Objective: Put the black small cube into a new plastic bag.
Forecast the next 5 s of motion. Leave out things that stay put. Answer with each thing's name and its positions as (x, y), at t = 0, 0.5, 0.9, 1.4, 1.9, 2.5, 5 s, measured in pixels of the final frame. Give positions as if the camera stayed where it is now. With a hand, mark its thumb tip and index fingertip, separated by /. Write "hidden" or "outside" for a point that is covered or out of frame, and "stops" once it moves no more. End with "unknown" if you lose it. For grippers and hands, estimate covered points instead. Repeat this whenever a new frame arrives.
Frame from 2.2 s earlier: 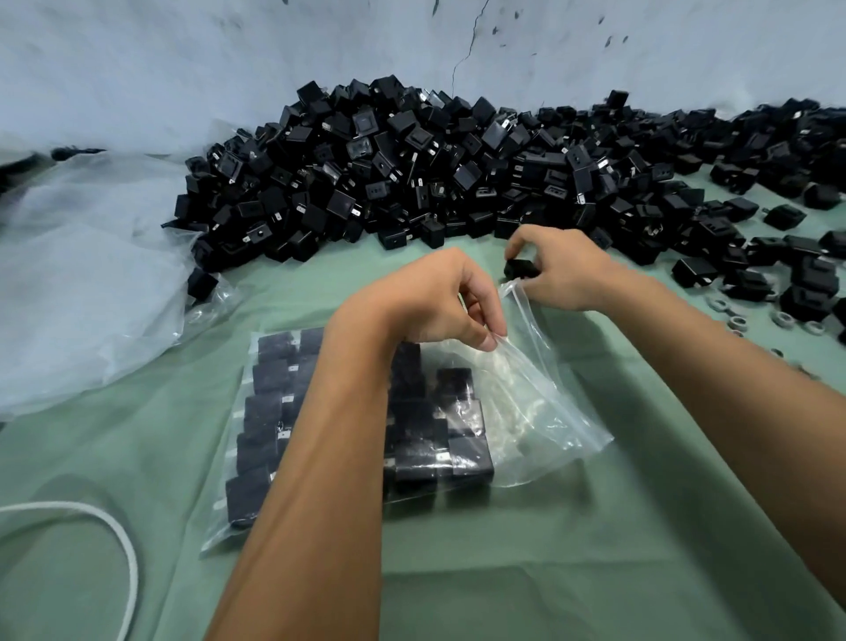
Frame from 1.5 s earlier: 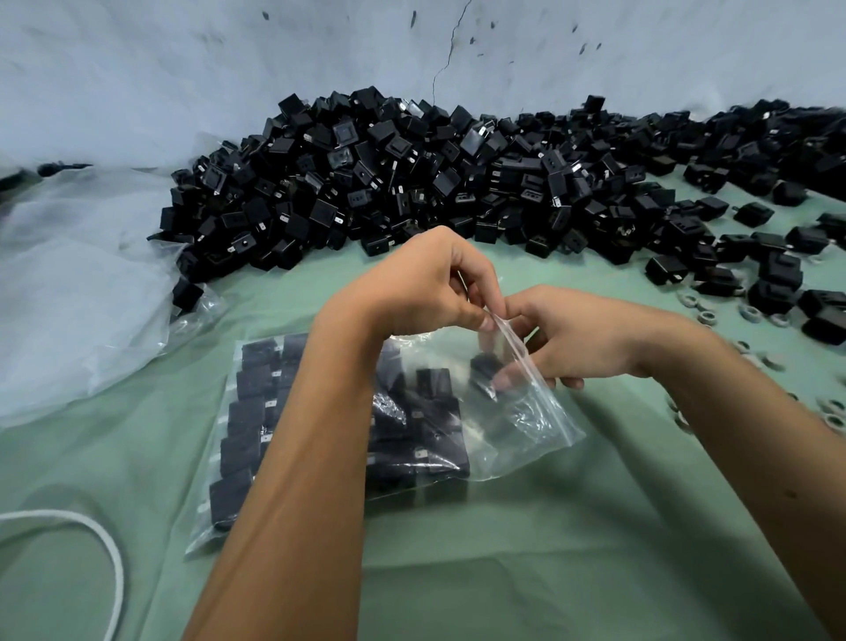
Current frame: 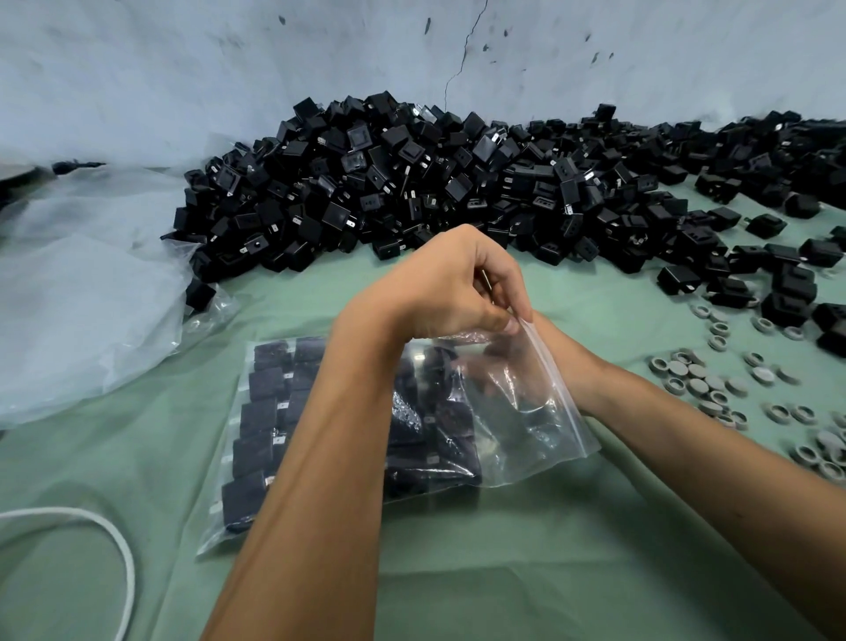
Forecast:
black cube charger: hidden hidden hidden (528, 254) (546, 327) (485, 349) (432, 334)
left hand: (508, 334)/(523, 321) (506, 334)/(520, 321) (509, 351)/(516, 342) (507, 347)/(518, 334) (514, 339)/(524, 326) (518, 329)/(527, 314) (439, 327)/(439, 323)

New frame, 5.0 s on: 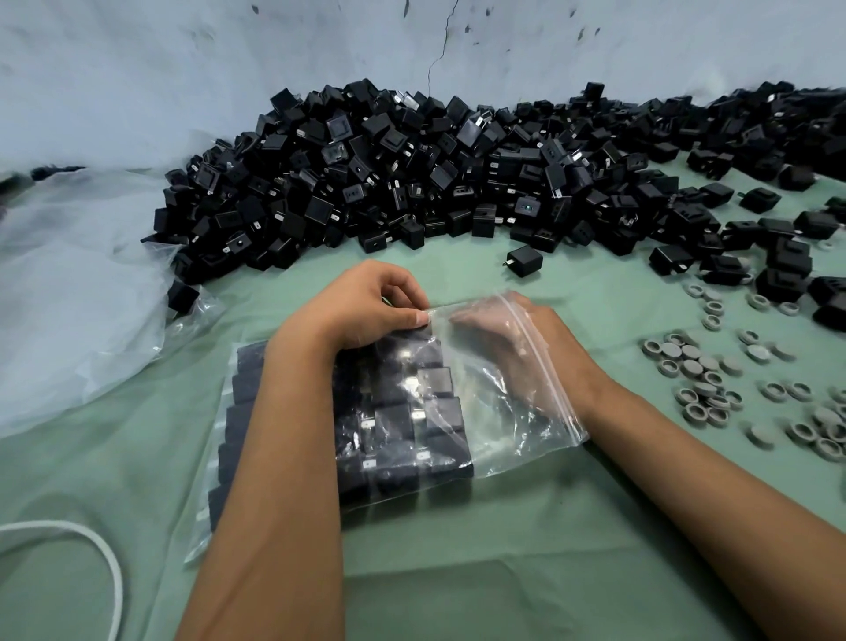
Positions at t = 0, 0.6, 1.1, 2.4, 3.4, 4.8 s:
black cube charger: (524, 260) (535, 277) (502, 406) (500, 446) stops
black cube charger: hidden hidden (551, 241) (527, 232) (496, 409) (489, 404)
black cube charger: hidden hidden hidden hidden (525, 233) (528, 288)
left hand: (427, 319)/(426, 315) (503, 325)/(548, 322) (508, 327)/(524, 317) (512, 344)/(510, 331) (513, 335)/(513, 321) (503, 333)/(508, 324)
right hand: (468, 352)/(453, 329) (522, 291)/(512, 263) (513, 427)/(480, 399) (534, 243)/(516, 215) (484, 396)/(494, 392) (531, 298)/(524, 284)

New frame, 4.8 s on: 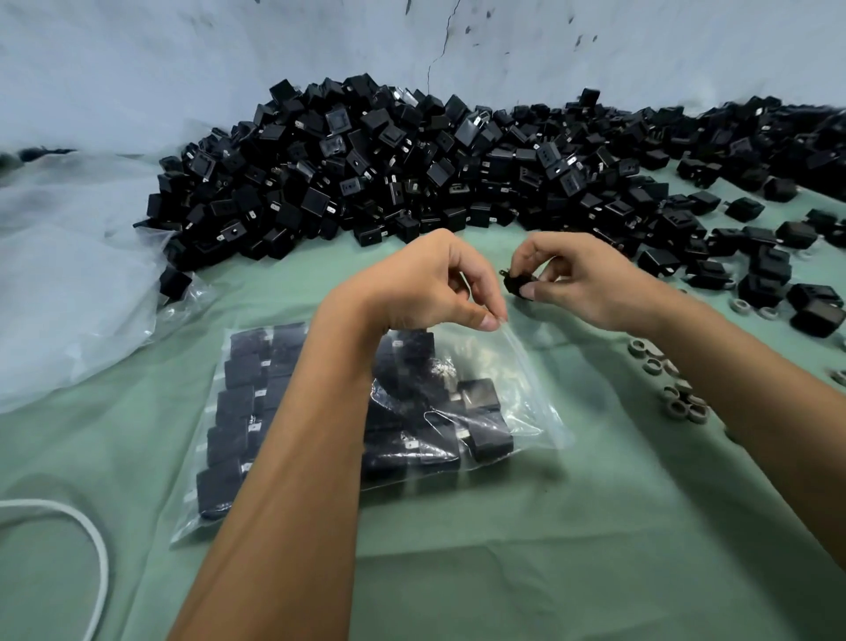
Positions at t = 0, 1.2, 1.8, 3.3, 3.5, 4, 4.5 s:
black cube charger: (520, 284) (467, 364) stops
black cube charger: hidden (568, 262) (524, 319) (461, 339) stops
black cube charger: hidden hidden (578, 263) (578, 263) (578, 263) (578, 263) (543, 288)
right hand: (522, 295)/(516, 281) (574, 265)/(564, 254) (509, 328)/(507, 318) (458, 322)/(467, 324) (462, 321)/(482, 336) (485, 317)/(489, 322) (506, 281)/(510, 305)

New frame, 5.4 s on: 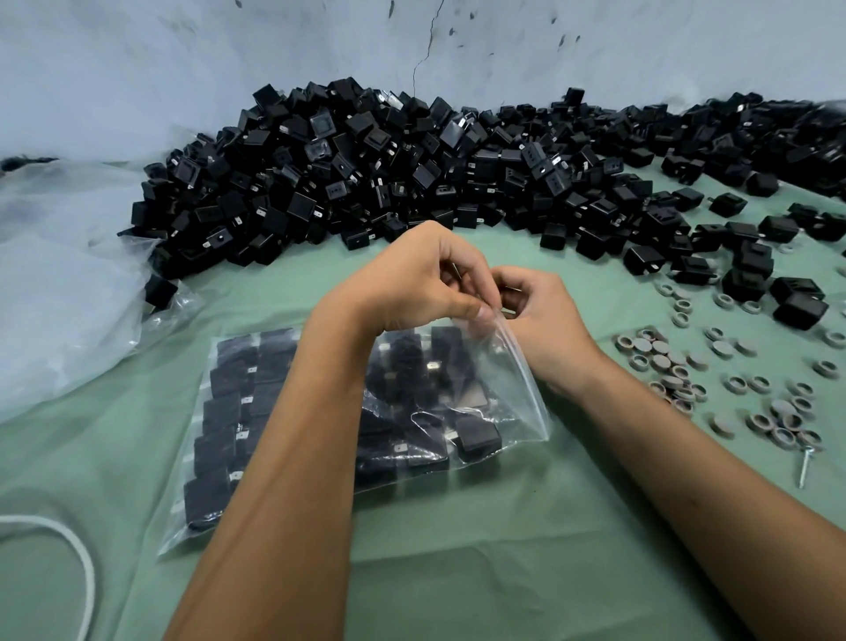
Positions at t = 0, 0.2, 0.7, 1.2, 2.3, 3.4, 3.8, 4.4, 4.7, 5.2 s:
black cube charger: (508, 304) (506, 308) (518, 301) (502, 296) (471, 334) hidden hidden hidden hidden hidden
black cube charger: hidden hidden hidden hidden (554, 237) (544, 340) (530, 381) (511, 406) (509, 408) (507, 422)
left hand: (488, 321)/(490, 308) (486, 318)/(488, 304) (490, 318)/(492, 305) (488, 316)/(490, 305) (496, 320)/(498, 311) (515, 369)/(535, 348) (520, 361)/(528, 345) (522, 351)/(532, 339) stops
right hand: (452, 323)/(461, 294) (456, 323)/(474, 291) (474, 304)/(506, 294) (477, 310)/(472, 278) (466, 325)/(460, 337) (524, 364)/(517, 331) (534, 408)/(509, 375) (526, 431)/(490, 397) (532, 413)/(490, 382) (515, 417)/(491, 404)

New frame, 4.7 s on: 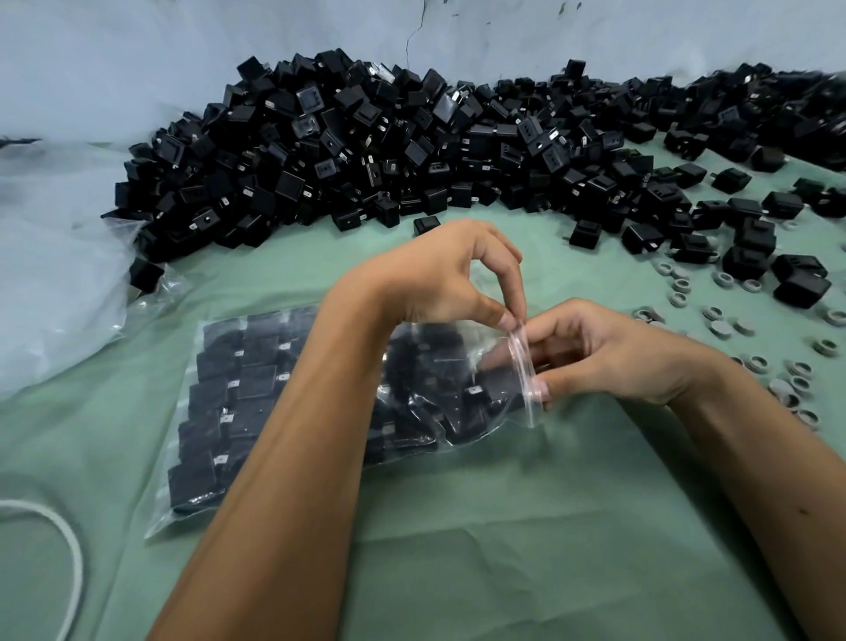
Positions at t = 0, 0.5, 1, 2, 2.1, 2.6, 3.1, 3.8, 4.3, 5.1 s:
black cube charger: (500, 389) (497, 404) stops
black cube charger: (427, 226) (427, 226) (427, 226) (523, 323) (521, 326) (497, 365) (489, 369) (480, 373) stops
black cube charger: hidden hidden hidden hidden hidden hidden hidden hidden (489, 205) (479, 340)
left hand: (516, 329)/(526, 318) (514, 330)/(521, 322) (514, 336)/(521, 325) (501, 334)/(508, 320) (500, 334)/(508, 320) (502, 332)/(503, 315) (505, 331)/(509, 319) (494, 336)/(500, 324) stops
right hand: (523, 394)/(481, 363) (505, 398)/(481, 385) (525, 348)/(519, 348) (522, 329)/(511, 308) (513, 328)/(512, 304) (495, 348)/(478, 347) (472, 367)/(471, 353) (445, 221)/(427, 187) (498, 217)/(498, 214) (466, 327)/(472, 322)

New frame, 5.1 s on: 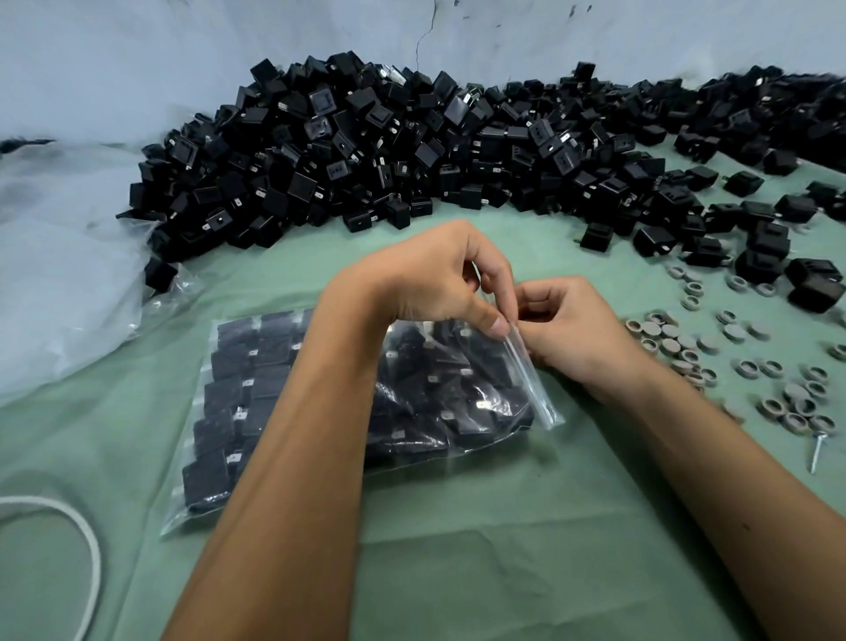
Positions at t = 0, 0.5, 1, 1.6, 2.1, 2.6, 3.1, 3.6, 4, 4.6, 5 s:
black cube charger: (492, 342) (491, 341) (478, 342) stops
black cube charger: hidden hidden hidden hidden hidden (510, 284) (480, 313) (480, 311) (475, 310) (472, 311) (469, 319)
left hand: (504, 336)/(513, 322) (507, 335)/(515, 324) (511, 336)/(521, 324) (509, 336)/(518, 324) (487, 279)/(502, 265) (470, 271)/(518, 267) (477, 269)/(493, 270) (473, 273)/(485, 260) (427, 319)/(423, 289) (430, 326)/(424, 289) (445, 293)/(453, 260)
right hand: (479, 329)/(484, 324) (484, 323)/(486, 327) (461, 333)/(478, 338) (497, 228)/(488, 216) (486, 213)/(486, 202) (502, 291)/(501, 281) (478, 293)/(482, 292) (474, 291)/(479, 304) (466, 296)/(474, 310) (453, 300)/(465, 316) (517, 235)/(492, 228)

